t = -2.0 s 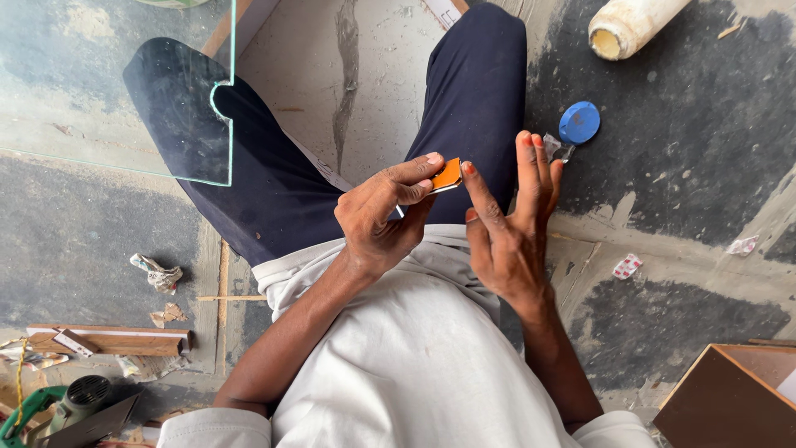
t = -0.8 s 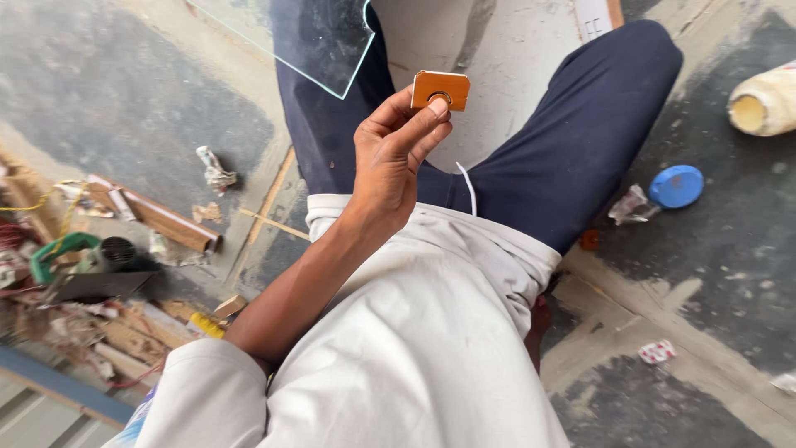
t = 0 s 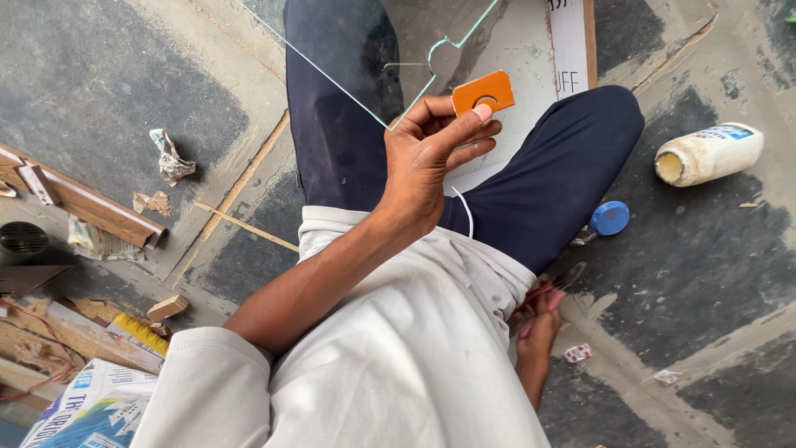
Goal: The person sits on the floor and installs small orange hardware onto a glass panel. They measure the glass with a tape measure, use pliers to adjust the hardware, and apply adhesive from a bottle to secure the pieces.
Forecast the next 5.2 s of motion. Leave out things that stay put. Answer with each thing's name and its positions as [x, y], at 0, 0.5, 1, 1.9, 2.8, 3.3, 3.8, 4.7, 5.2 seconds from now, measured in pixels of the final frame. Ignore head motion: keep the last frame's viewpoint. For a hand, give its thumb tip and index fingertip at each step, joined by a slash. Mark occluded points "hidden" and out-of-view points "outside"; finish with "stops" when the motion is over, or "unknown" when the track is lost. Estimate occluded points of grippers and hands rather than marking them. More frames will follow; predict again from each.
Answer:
small orange hardware plate: [483, 95] [462, 78] [457, 70] [453, 58] [432, 42] [443, 52] stops
pink-handled pliers: [542, 302] [608, 247] [594, 201] [492, 119] [528, 181] [454, 125] [452, 116] [462, 100] [451, 118]
left hand: [480, 111]/[474, 107] [467, 96]/[463, 91] [464, 89]/[460, 90] [455, 83]/[454, 101] [392, 157]/[389, 148] [435, 45]/outside [432, 46]/outside [423, 42]/outside [428, 39]/outside
right hand: [547, 286]/[544, 278] [590, 258]/[592, 243] [567, 221]/[581, 192] [463, 150]/[478, 116] [483, 171]/[504, 141] [432, 127]/[435, 136] [431, 119]/[432, 129] [440, 107]/[439, 117] [429, 121]/[432, 131]

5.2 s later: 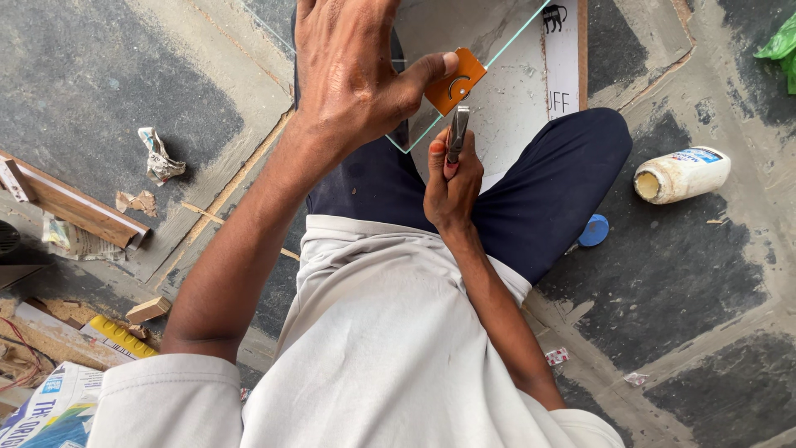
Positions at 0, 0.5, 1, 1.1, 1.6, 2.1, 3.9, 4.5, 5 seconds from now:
pink-handled pliers: [456, 138] [468, 123] [468, 121] [473, 120] [461, 131] [482, 151] hidden hidden hidden
right hand: [436, 142]/[436, 149] [447, 130]/[443, 135] [447, 129]/[443, 134] [450, 129]/[446, 133] [442, 136]/[440, 140] [465, 160]/[463, 146] [505, 142]/[521, 90] [540, 145]/[565, 108] [436, 128]/[493, 65]

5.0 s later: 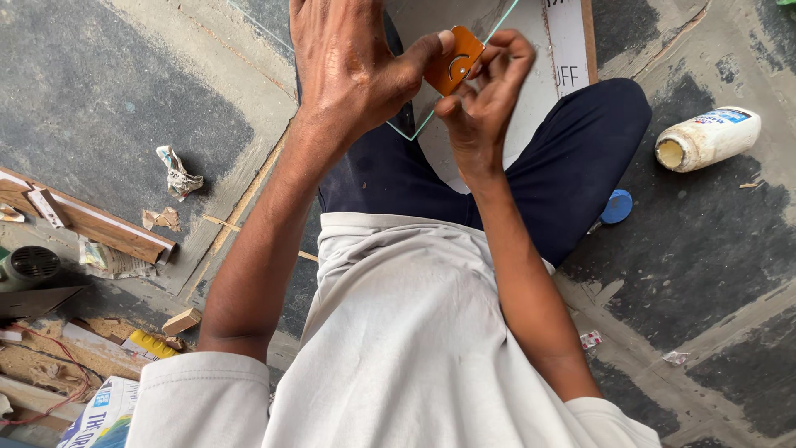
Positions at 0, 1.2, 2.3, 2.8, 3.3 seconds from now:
purple tape measure: hidden hidden [569, 292] [611, 283] [747, 399]
left hand: [435, 45]/outside [539, 102]/[610, 88] [522, 176]/[520, 177] [556, 175]/[548, 157] outside
right hand: [440, 112]/[493, 41] [555, 258]/[546, 192] [596, 297]/[590, 277] [594, 281]/[598, 249] [671, 311]/[670, 301]

